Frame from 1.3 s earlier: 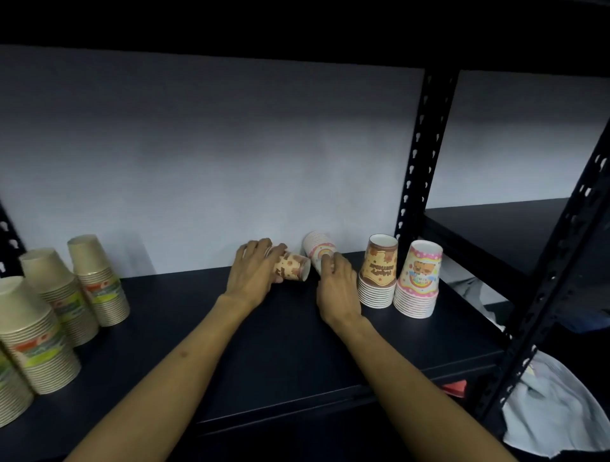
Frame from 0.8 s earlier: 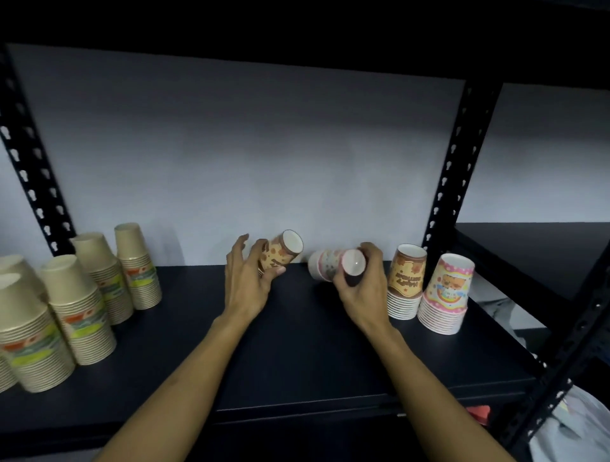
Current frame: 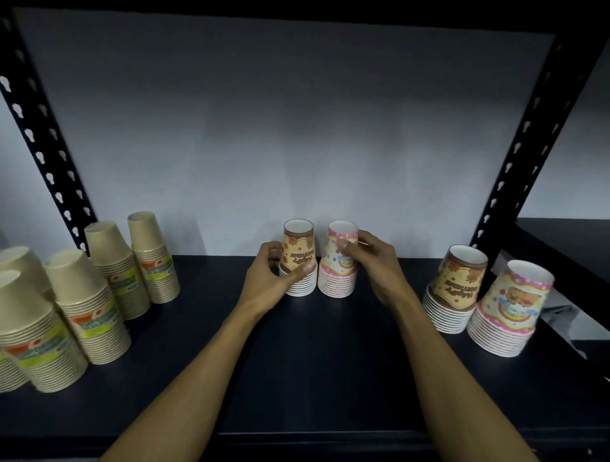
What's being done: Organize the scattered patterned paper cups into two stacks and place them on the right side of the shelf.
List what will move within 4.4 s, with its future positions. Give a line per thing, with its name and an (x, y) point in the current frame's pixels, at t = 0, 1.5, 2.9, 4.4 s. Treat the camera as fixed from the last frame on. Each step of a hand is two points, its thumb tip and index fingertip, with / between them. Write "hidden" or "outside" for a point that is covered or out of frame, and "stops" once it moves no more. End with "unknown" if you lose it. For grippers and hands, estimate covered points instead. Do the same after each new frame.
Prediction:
brown patterned paper cup stack: (299, 257) (298, 261) (408, 387) (524, 386)
pink patterned paper cup stack: (338, 259) (338, 261) (449, 356) (562, 378)
left hand: (312, 267)/(287, 245) (305, 281)/(290, 254) (368, 359)/(355, 310) (456, 369)/(425, 315)
right hand: (342, 244)/(343, 233) (326, 282)/(340, 252) (400, 356)/(424, 309) (477, 377)/(537, 333)

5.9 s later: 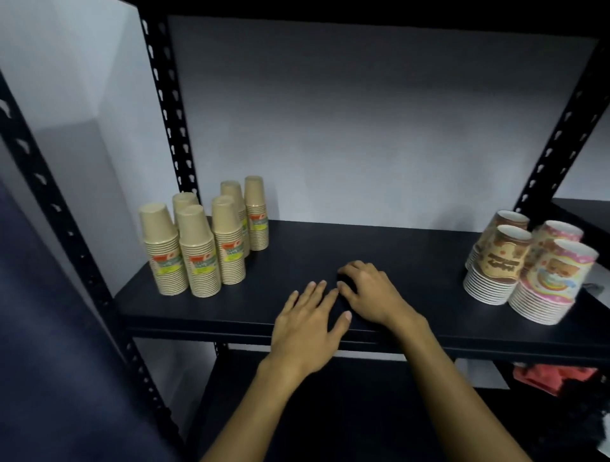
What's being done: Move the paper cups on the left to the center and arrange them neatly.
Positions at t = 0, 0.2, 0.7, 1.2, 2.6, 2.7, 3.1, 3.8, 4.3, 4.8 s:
beige paper cup stack: (199, 251) (199, 251) (199, 251) (199, 251) (269, 246) (268, 247) (275, 244) (308, 214) (311, 206) (311, 205)
beige paper cup stack: (229, 240) (229, 240) (229, 240) (229, 240) (300, 245) (300, 245) (303, 244) (331, 214) (332, 205) (333, 205)
left hand: (348, 311)/(335, 280) (337, 314)/(316, 282) (291, 300)/(269, 284) (211, 226)/(183, 202) (288, 251)/(254, 211) (283, 266)/(260, 233) (283, 269)/(270, 241) (314, 234)/(302, 217) (315, 225)/(307, 210) (313, 226)/(305, 210)
right hand: (338, 283)/(339, 271) (331, 284)/(332, 268) (316, 286)/(316, 267) (225, 232)/(234, 210) (289, 268)/(301, 233) (289, 273)/(299, 242) (293, 273)/(304, 248) (321, 240)/(329, 220) (322, 228)/(330, 213) (321, 228)/(333, 214)

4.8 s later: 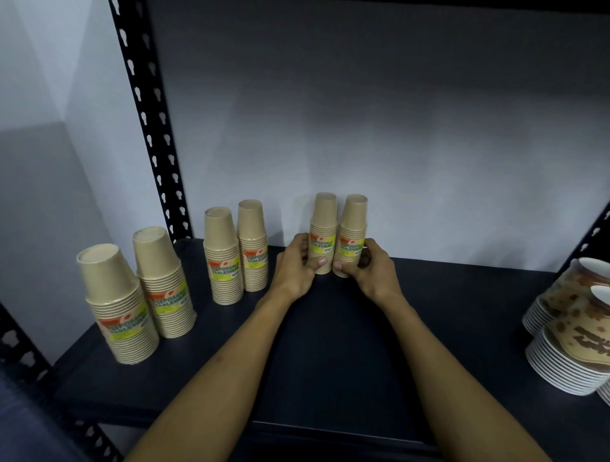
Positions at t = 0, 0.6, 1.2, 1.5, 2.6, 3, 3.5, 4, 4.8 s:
beige paper cup stack: (323, 233) (323, 233) (324, 234) (324, 235) (324, 202) stops
beige paper cup stack: (351, 236) (351, 236) (351, 237) (353, 237) (356, 203) stops
beige paper cup stack: (118, 304) (118, 304) (118, 304) (118, 304) (118, 304) (118, 304) (123, 308) (221, 312) (324, 298)
beige paper cup stack: (164, 283) (164, 283) (164, 283) (164, 283) (164, 283) (164, 283) (154, 301) (258, 317) (364, 311)
left hand: (325, 260)/(315, 239) (326, 261)/(315, 238) (325, 262)/(315, 240) (326, 269)/(303, 241) (251, 382)/(245, 332) (120, 319)/(59, 272) (144, 340)/(110, 299) (234, 350)/(215, 300) (329, 340)/(314, 293)
right hand: (334, 264)/(350, 245) (335, 264)/(351, 245) (336, 265)/(350, 244) (335, 271)/(353, 246) (284, 359)/(286, 325) (171, 305)/(194, 253) (161, 325)/(177, 281) (257, 341)/(265, 302) (350, 344)/(361, 303)

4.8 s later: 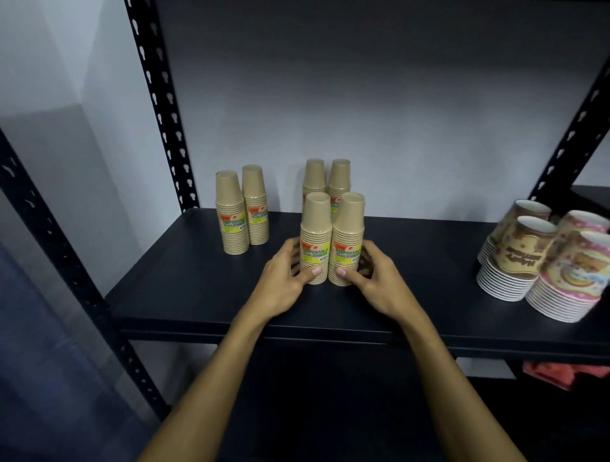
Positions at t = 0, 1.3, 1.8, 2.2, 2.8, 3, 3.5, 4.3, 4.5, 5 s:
beige paper cup stack: (315, 238) (315, 211) (313, 208) stops
beige paper cup stack: (346, 239) (340, 212) stops
left hand: (321, 269)/(308, 237) (315, 234)/(307, 216) (317, 233)/(305, 214) (316, 231)/(304, 213) (320, 237)/(300, 215) (314, 251)/(293, 224) (310, 271)/(295, 251) (243, 223)/(214, 201) (243, 231)/(206, 210) (242, 240)/(227, 221)
right hand: (337, 269)/(346, 242) (329, 236)/(340, 219) (329, 235)/(342, 220) (329, 234)/(342, 219) (325, 239)/(343, 219) (329, 255)/(354, 229) (323, 270)/(334, 254) (263, 215)/(276, 187) (257, 227)/(267, 196) (259, 232)/(263, 211)

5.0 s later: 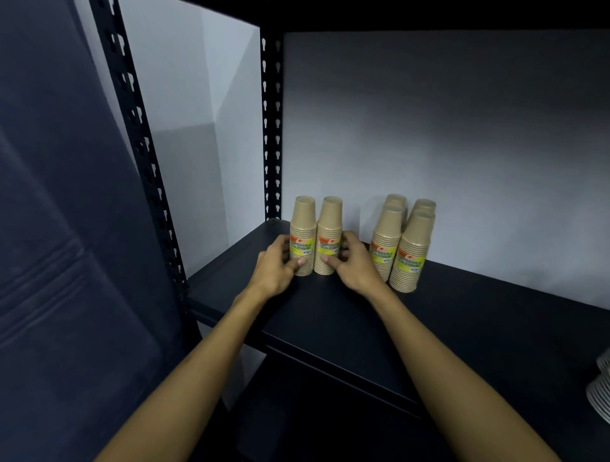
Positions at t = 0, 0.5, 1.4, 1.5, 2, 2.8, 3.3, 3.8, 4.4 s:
beige paper cup stack: (302, 236) (322, 249) (375, 259) (378, 259) (380, 257) (379, 257) (379, 256) (394, 264) (394, 264)
beige paper cup stack: (329, 236) (350, 253) (407, 268) (411, 268) (411, 267) (410, 265) (410, 265) (421, 268) (421, 268)
left hand: (305, 260)/(297, 239) (319, 276)/(316, 253) (375, 288)/(366, 261) (378, 288)/(370, 260) (379, 286)/(368, 261) (381, 283)/(370, 262) (381, 287)/(370, 261) (373, 311)/(346, 268) (436, 375)/(428, 338)
right hand: (322, 257)/(332, 236) (340, 275)/(353, 250) (395, 292)/(414, 267) (398, 293)/(419, 269) (398, 290)/(423, 273) (395, 288)/(418, 273) (395, 290)/(416, 277) (414, 323)/(434, 317) (488, 383)/(498, 363)

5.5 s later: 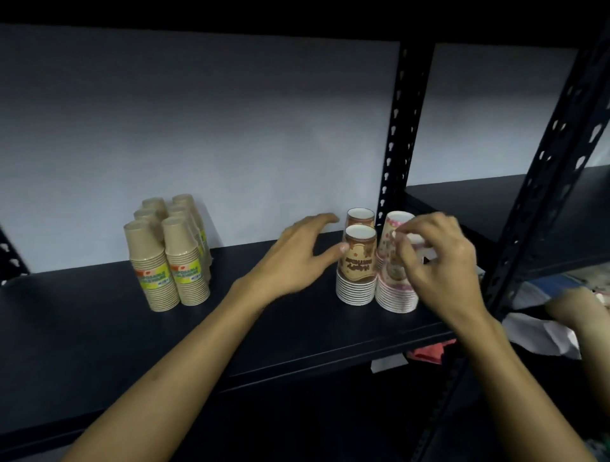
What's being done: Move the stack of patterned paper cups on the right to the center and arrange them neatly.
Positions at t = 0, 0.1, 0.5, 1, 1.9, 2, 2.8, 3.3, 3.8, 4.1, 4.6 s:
brown patterned paper cup stack: (357, 265) (357, 265) (352, 266) (287, 269) (224, 245) (222, 245) (216, 243) stops
pink patterned paper cup stack: (397, 274) (397, 274) (396, 273) (329, 270) (260, 240) (257, 240) (249, 237) (247, 237) (251, 247) stops
brown patterned paper cup stack: (360, 218) (360, 218) (360, 218) (360, 218) (360, 218) (360, 218) (360, 218) (360, 218) (360, 218) (357, 244) (299, 253)
pink patterned paper cup stack: (396, 224) (396, 224) (396, 224) (396, 224) (396, 224) (396, 224) (396, 224) (396, 224) (396, 224) (394, 250) (334, 255)
left hand: (346, 244)/(338, 213) (359, 231)/(350, 200) (365, 233)/(363, 229) (297, 251)/(298, 227) (232, 229)/(232, 206) (230, 226)/(229, 205) (224, 226)/(226, 207) (225, 224)/(227, 201) (340, 214)/(334, 186) (371, 224)/(367, 209) (307, 233)/(307, 211)
right hand: (401, 239)/(400, 236) (403, 230)/(406, 217) (386, 241)/(393, 232) (323, 250)/(327, 224) (256, 223)/(260, 203) (254, 222)/(258, 202) (251, 221)/(249, 202) (252, 221)/(250, 199) (359, 182)/(362, 174) (389, 224)/(392, 214) (326, 234)/(333, 212)

